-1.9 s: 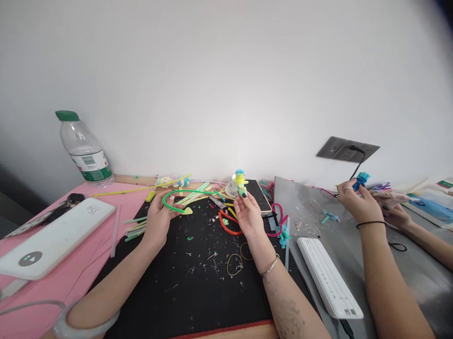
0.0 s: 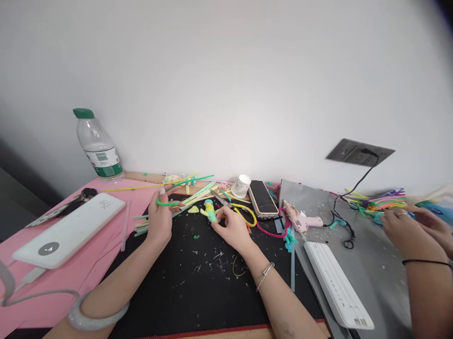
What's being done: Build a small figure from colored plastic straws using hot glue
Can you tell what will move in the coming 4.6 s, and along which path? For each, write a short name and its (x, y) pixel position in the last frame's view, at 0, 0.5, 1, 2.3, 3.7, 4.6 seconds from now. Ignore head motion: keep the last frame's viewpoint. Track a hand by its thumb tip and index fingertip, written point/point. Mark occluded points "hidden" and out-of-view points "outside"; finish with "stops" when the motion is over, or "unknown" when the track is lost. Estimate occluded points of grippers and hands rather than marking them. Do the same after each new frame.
green pipe cleaner: (173, 187) (215, 218) (232, 219) (237, 202) (231, 193) (233, 190)
left hand: (167, 188)/(173, 186) (192, 197)/(201, 204) (194, 199)/(194, 205) (203, 205)/(198, 215) (203, 204)/(196, 214) (205, 207)/(199, 219)
right hand: (215, 224)/(218, 221) (213, 221)/(214, 207) (220, 213)/(220, 221) (224, 207)/(223, 212) (215, 216)/(217, 225) (213, 216)/(215, 223)

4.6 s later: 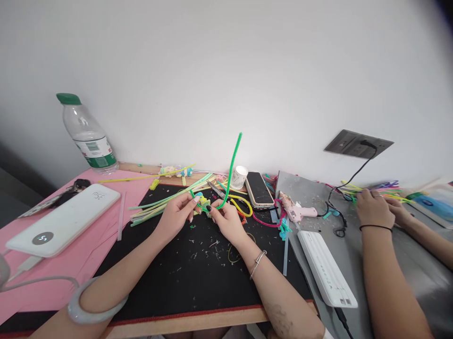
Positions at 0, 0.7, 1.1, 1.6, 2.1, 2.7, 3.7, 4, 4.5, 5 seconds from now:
green pipe cleaner: (229, 181) (220, 176) (211, 177) (224, 172) (231, 179) (231, 177) (245, 180) (235, 187) (229, 183) (230, 181)
left hand: (201, 197)/(196, 209) (215, 222)/(206, 231) (218, 230)/(206, 239) (209, 206)/(207, 208) (207, 205)/(206, 202) (207, 210)/(206, 216) (202, 198)/(198, 195) (208, 209)/(199, 218) (212, 214)/(202, 223) (210, 214)/(201, 221)
right hand: (210, 207)/(211, 214) (221, 199)/(227, 212) (217, 202)/(224, 214) (217, 201)/(219, 213) (218, 200)/(219, 214) (217, 201)/(221, 216) (226, 194)/(223, 209) (224, 197)/(218, 210) (213, 206)/(218, 216) (222, 200)/(223, 206)

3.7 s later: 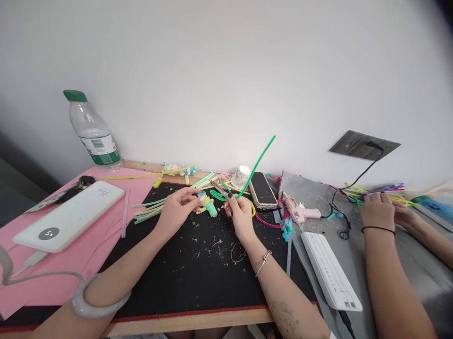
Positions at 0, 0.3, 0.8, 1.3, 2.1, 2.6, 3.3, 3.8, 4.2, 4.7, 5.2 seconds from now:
green pipe cleaner: (249, 180) (239, 187) (233, 182) (234, 181) (239, 185) (226, 183) (242, 192) (246, 204) (246, 185) (222, 180) (200, 187)
left hand: (206, 197)/(202, 194) (212, 208)/(203, 217) (216, 213)/(205, 222) (214, 213)/(205, 220) (209, 202)/(208, 194) (197, 190)/(196, 198) (209, 197)/(206, 206) (206, 197)/(204, 204) (215, 210)/(209, 220) (221, 232)/(208, 239) (219, 234)/(205, 242)
right hand: (231, 193)/(227, 208) (228, 197)/(222, 210) (217, 205)/(221, 216) (226, 199)/(227, 205) (223, 196)/(217, 194) (225, 200)/(222, 203) (215, 204)/(220, 216) (215, 205)/(216, 216) (225, 198)/(228, 215) (211, 208)/(220, 221) (209, 215)/(217, 228)

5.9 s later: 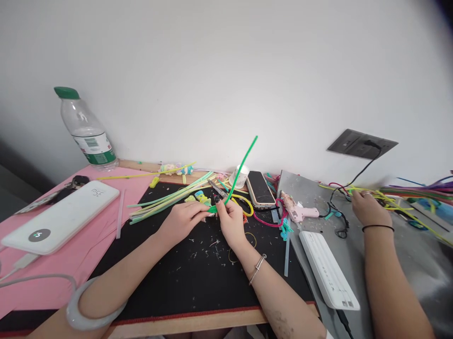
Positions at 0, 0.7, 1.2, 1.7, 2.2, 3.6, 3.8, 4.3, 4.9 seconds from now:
green pipe cleaner: (238, 175) (248, 184) (241, 182) (243, 180) (236, 178) (248, 207) (252, 208) (243, 227) (250, 207)
left hand: (210, 211)/(210, 214) (207, 209)/(210, 207) (206, 210)/(211, 212) (211, 209)/(207, 217) (212, 210)/(210, 214) (201, 195)/(199, 206) (203, 196)/(202, 205) (204, 200)/(206, 197) (204, 202)/(207, 199)
right hand: (218, 200)/(221, 214) (217, 201)/(218, 209) (214, 203)/(215, 212) (215, 201)/(217, 211) (214, 203)/(218, 214) (210, 204)/(211, 218) (214, 201)/(213, 216) (220, 201)/(215, 202) (222, 198)/(221, 200)

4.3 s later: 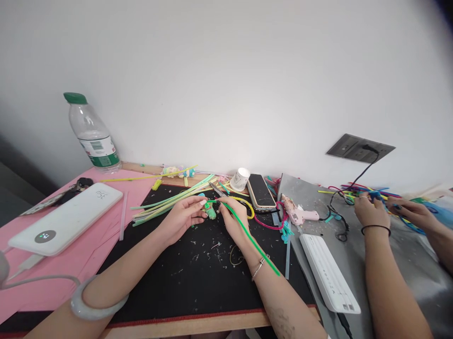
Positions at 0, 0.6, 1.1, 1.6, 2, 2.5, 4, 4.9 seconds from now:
green pipe cleaner: (244, 229) (251, 210) (255, 204) (255, 202) (250, 199) (249, 203) (229, 188) (229, 186)
left hand: (206, 203)/(208, 200) (206, 205)/(209, 201) (208, 206)/(211, 206) (211, 211)/(210, 212) (208, 205)/(208, 209) (203, 200)/(203, 205) (196, 193)/(195, 199) (191, 192)/(191, 198)
right hand: (222, 204)/(216, 204) (223, 200)/(222, 203) (225, 200)/(225, 210) (224, 203)/(226, 213) (221, 206)/(220, 213) (219, 205)/(217, 212) (225, 200)/(221, 211) (302, 215)/(298, 205)

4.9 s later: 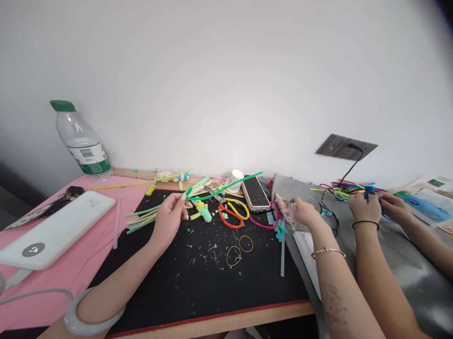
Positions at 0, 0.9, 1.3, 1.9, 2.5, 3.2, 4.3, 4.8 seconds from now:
green pipe cleaner: (223, 188) (218, 183) (219, 185) (206, 179) (234, 196) (233, 198) (232, 197) (231, 196)
pink hot glue gun: (287, 212) (283, 187) (263, 189) (253, 197) (228, 206) stops
magenta pipe cleaner: (270, 225) (265, 201) (255, 196) (246, 204) (223, 216) stops
left hand: (186, 196)/(186, 202) (185, 194)/(185, 202) (183, 194)/(184, 202) (178, 192)/(179, 201) (193, 202)/(192, 211) (195, 203)/(194, 212) (193, 202)/(192, 210) (192, 201)/(191, 210)
right hand: (295, 213)/(291, 203) (281, 194)/(278, 191) (256, 198)/(256, 192) (244, 206)/(244, 209) (224, 217)/(219, 209) (222, 217)/(217, 211) (223, 214)/(218, 207) (224, 214)/(218, 207)

